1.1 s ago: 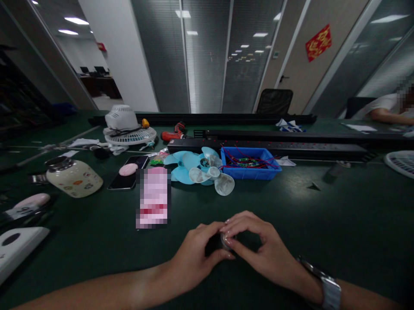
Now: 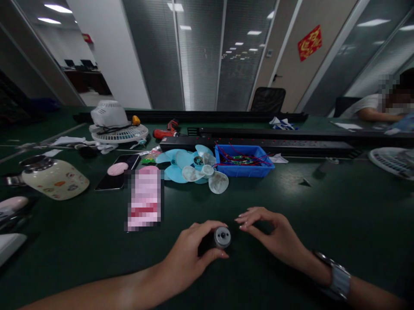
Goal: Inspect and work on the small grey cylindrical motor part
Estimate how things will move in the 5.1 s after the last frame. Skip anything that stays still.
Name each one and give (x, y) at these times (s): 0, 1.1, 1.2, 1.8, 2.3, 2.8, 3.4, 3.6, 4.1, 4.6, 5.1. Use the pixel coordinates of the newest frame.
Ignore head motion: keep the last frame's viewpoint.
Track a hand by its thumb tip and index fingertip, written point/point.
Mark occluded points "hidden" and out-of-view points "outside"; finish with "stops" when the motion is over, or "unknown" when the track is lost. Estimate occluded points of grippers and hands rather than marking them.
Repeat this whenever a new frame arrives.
left hand: (226, 254)/(228, 230) (225, 255)/(227, 232) (224, 254)/(227, 231) (225, 256)/(226, 230) (226, 256)/(228, 230) (227, 256)/(228, 231) (226, 256)/(225, 230) (226, 254)/(223, 220) (224, 243)/(233, 233) (225, 240)/(227, 236) (210, 238)/(217, 232)
right hand: (242, 228)/(243, 228) (225, 242)/(228, 236) (223, 243)/(223, 238) (223, 239)/(224, 241) (245, 233)/(244, 229) (242, 230)/(243, 228) (225, 239)/(223, 241) (225, 251)/(226, 237) (221, 253)/(216, 226) (220, 254)/(216, 232) (222, 246)/(225, 233)

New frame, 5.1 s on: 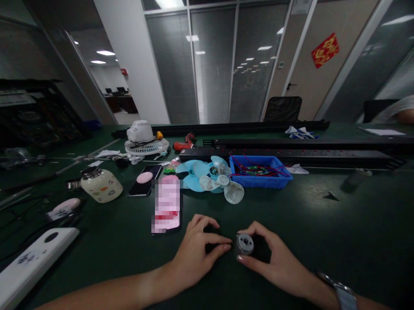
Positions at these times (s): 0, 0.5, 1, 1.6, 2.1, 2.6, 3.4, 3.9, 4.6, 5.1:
small grey cylindrical motor: (244, 245) (242, 247) (242, 255) (241, 253) (241, 252) (241, 253) (247, 243) (243, 251) (242, 254) (243, 256)
left hand: (228, 247)/(234, 241) (230, 232)/(236, 228) (245, 251)/(252, 248) (241, 252)/(252, 245) (249, 252)/(238, 244) (244, 252)/(238, 249) (223, 234)/(225, 230) (246, 246)/(241, 238) (250, 255)/(238, 235) (244, 259)/(244, 244)
right hand: (240, 256)/(242, 243) (237, 262)/(239, 244) (235, 268)/(238, 251) (236, 270)/(237, 248) (236, 271)/(234, 244) (237, 269)/(235, 246) (244, 253)/(247, 242) (236, 264)/(237, 247) (235, 272)/(242, 255) (237, 271)/(243, 253)

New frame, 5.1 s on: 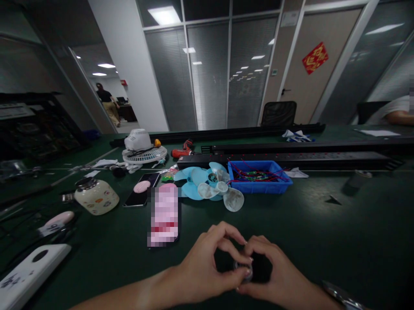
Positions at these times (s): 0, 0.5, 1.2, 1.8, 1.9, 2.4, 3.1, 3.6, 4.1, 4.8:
left hand: (246, 274)/(245, 257) (245, 273)/(244, 266) (224, 243)/(223, 238) (238, 248)/(232, 247) (245, 254)/(237, 251) (246, 265)/(240, 259) (243, 260)/(243, 256) (244, 268)/(247, 249) (248, 270)/(242, 246) (248, 271)/(247, 260)
right hand: (239, 288)/(245, 267) (240, 290)/(245, 269) (243, 287)/(243, 264) (240, 283)/(246, 266) (237, 286)/(242, 266) (238, 289)/(237, 264) (237, 290)/(237, 266) (238, 291)/(239, 265) (238, 291)/(240, 266) (238, 289)/(240, 262)

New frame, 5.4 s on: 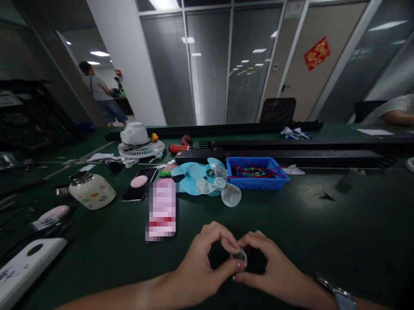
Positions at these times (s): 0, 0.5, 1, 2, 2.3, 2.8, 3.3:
left hand: (241, 260)/(235, 254) (241, 262)/(235, 254) (243, 263)/(243, 256) (235, 239)/(235, 236) (238, 250)/(242, 247) (221, 223)/(224, 223) (227, 234)/(228, 224)
right hand: (234, 279)/(235, 256) (235, 280)/(234, 256) (234, 279)/(237, 259) (233, 276)/(231, 251) (233, 276)/(229, 252) (234, 277)/(228, 245) (234, 277)/(229, 246)

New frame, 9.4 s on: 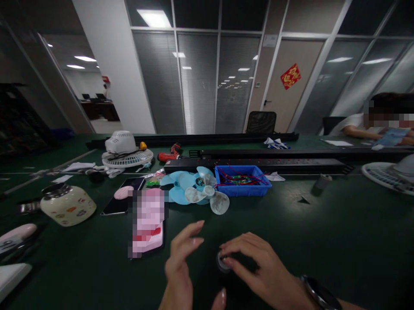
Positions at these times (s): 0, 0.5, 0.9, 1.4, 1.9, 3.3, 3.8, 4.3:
small grey cylindrical motor: (224, 262) (225, 262) (224, 261) (225, 262) (225, 263) (228, 257) (229, 255) (229, 261)
left hand: (207, 267)/(202, 235) (222, 274)/(212, 228) (223, 274)/(212, 228) (225, 278)/(213, 229) (226, 280)/(215, 228) (213, 250)/(221, 246) (209, 250)/(216, 243) (225, 251)/(230, 248)
right hand: (225, 260)/(220, 257) (226, 274)/(219, 255) (227, 272)/(218, 246) (227, 272)/(223, 251) (226, 262)/(222, 258) (224, 273)/(218, 248) (224, 269)/(220, 248) (221, 278)/(224, 257)

